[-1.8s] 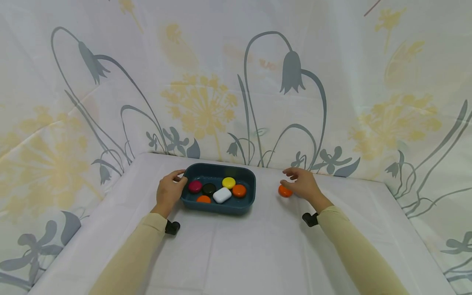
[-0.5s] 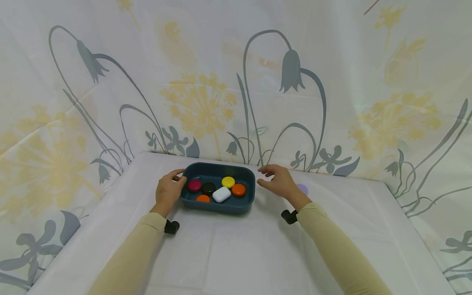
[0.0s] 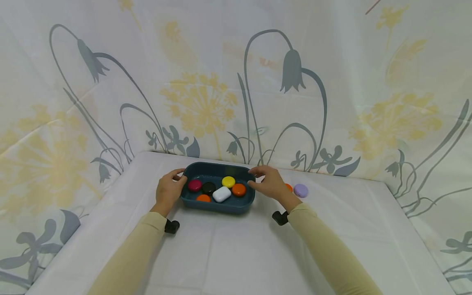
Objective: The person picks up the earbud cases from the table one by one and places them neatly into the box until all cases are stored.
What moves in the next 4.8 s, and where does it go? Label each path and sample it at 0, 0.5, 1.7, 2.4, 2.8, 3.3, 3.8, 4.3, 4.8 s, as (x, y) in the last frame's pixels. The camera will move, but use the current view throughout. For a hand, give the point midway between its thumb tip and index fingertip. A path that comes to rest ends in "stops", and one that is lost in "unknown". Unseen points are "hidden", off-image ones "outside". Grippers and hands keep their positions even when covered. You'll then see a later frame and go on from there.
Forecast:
right hand: (251, 177) (244, 181) (240, 186) stops

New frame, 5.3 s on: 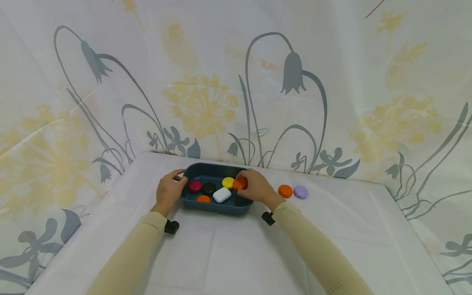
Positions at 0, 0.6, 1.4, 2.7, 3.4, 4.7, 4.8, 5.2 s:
round orange earbud case: (240, 184) (244, 180) (249, 178) (278, 173) (292, 172) (310, 179) (311, 180) (315, 185)
right hand: (240, 185) (244, 181) (249, 179) (277, 175) (291, 174) (308, 181) (309, 182) (313, 186)

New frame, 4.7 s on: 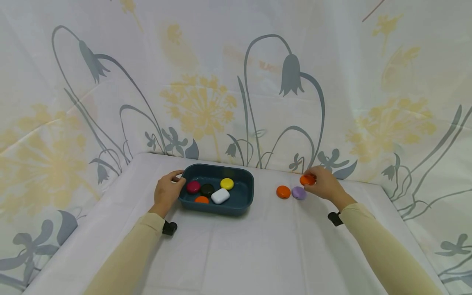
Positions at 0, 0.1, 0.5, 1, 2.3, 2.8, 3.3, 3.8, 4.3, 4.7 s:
round orange earbud case: (308, 179) (309, 181) (313, 186) (314, 190) (313, 194) stops
right hand: (306, 182) (307, 183) (311, 187) (311, 191) (309, 192) (310, 188) (308, 185) (300, 184) (290, 181) (282, 181)

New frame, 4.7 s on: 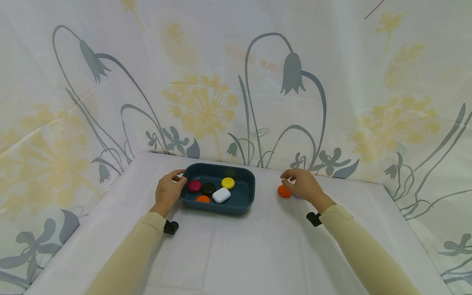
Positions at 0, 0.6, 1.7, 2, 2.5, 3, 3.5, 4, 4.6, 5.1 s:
right hand: (284, 180) (272, 179) (252, 179) (245, 180) (235, 184) (227, 187) (223, 190) (222, 193) stops

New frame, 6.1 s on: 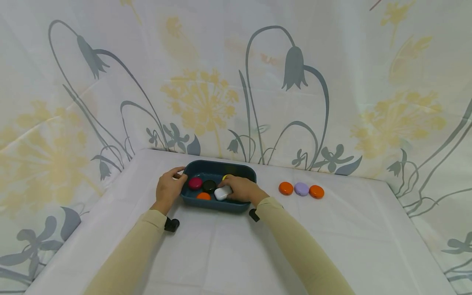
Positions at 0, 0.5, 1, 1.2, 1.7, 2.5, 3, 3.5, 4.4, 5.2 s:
white rectangular earbud case: (223, 193) (223, 193) (222, 189) (222, 188) (224, 188) (235, 182) (245, 178) (259, 176) (270, 181) (271, 185)
right hand: (225, 193) (224, 193) (224, 190) (224, 189) (226, 188) (236, 182) (246, 178) (260, 177) (270, 181) (272, 184)

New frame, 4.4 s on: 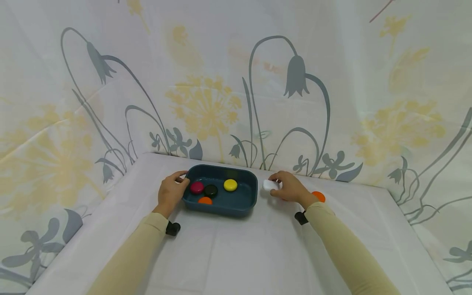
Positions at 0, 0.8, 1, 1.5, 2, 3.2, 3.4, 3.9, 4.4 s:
right hand: (272, 186) (273, 189) (273, 189) (272, 190) (272, 188) (268, 179) (265, 178) (260, 175) (250, 175)

